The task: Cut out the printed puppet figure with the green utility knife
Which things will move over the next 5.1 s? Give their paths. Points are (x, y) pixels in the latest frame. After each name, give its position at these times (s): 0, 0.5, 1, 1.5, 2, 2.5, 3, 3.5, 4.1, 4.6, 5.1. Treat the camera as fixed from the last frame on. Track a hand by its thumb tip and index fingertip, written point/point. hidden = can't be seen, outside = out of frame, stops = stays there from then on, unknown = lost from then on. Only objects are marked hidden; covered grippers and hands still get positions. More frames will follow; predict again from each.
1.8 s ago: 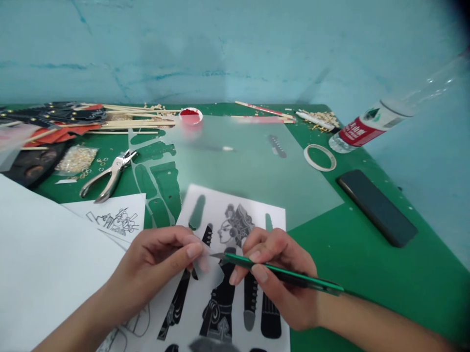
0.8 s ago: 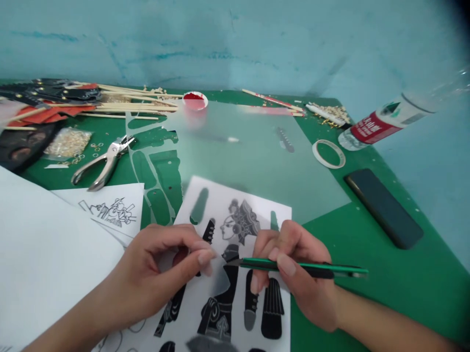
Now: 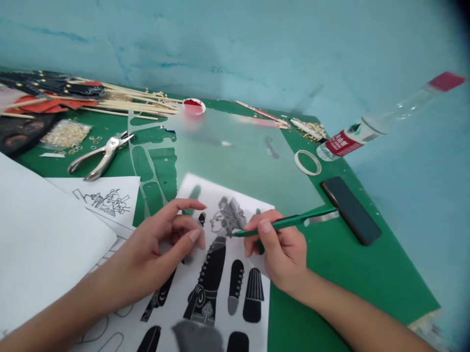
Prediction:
green utility knife: (285, 222) (283, 241) (270, 239) (268, 234) (265, 233) (272, 260) (275, 274) (250, 294) (234, 315) (234, 326) (272, 313)
small translucent plastic cutout: (192, 233) (179, 219) (186, 222) (193, 236) (190, 230) (185, 209) (187, 217) (188, 226) (197, 237) (197, 242) (207, 243)
left hand: (196, 227)/(201, 209) (183, 212)/(187, 190) (197, 225)/(195, 212) (203, 234)/(205, 219) (192, 234)/(202, 217) (191, 218)/(186, 196) (196, 224)/(196, 220) (200, 229)/(197, 227) (203, 237)/(202, 235) (207, 244)/(209, 241) (207, 242)/(208, 242)
right hand: (257, 225)/(243, 234) (244, 237)/(236, 239) (241, 237)/(234, 243) (244, 235)/(237, 246) (244, 235)/(234, 241) (242, 245)/(229, 243) (250, 258)/(230, 248) (226, 267)/(210, 254) (215, 279)/(204, 263) (226, 276)/(206, 266) (238, 273)/(227, 264)

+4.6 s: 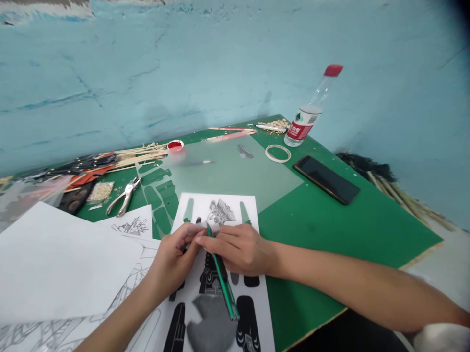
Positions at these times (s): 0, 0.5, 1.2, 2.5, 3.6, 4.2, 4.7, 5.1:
green utility knife: (222, 274) (239, 256) (252, 220) (232, 220) (211, 228) stops
small translucent plastic cutout: (192, 233) (198, 230) (200, 246) (203, 241) (196, 271) (197, 270) (196, 268) (195, 267)
left hand: (203, 234)/(206, 234) (202, 233)/(205, 235) (195, 234)/(193, 256) (200, 235)/(187, 259) (192, 247)/(205, 268) (193, 249)/(197, 271) (193, 249)/(195, 270) (192, 247)/(190, 267)
right hand: (215, 248)/(196, 241) (218, 241)/(202, 232) (222, 232)/(218, 228) (218, 226)/(214, 233) (199, 229)/(206, 248) (200, 226)/(208, 242) (200, 228)/(211, 235) (200, 230)/(213, 235)

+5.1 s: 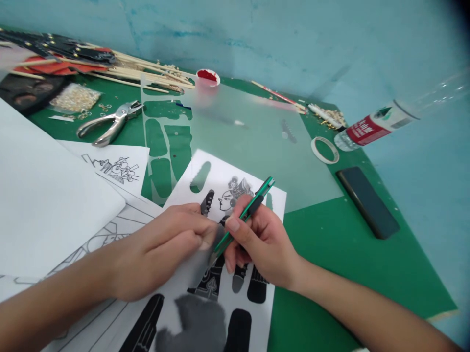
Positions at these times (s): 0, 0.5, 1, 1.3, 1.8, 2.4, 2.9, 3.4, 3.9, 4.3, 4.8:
green utility knife: (243, 217) (247, 213) (247, 217) (255, 216) (291, 207) (278, 206) (278, 205) (283, 203) (279, 206) (279, 206) (288, 197)
small translucent plastic cutout: (200, 262) (203, 259) (209, 249) (212, 243) (224, 224) (216, 222) (213, 217) (213, 215) (213, 217) (213, 218) (215, 221)
right hand: (228, 214)/(233, 224) (235, 206)/(236, 219) (231, 213)/(237, 223) (246, 204)/(245, 223) (288, 191)/(270, 213) (272, 199)/(265, 211) (272, 200)/(264, 208) (277, 196)/(268, 206) (276, 202)/(266, 208) (277, 203)/(268, 210) (280, 189)/(268, 194)

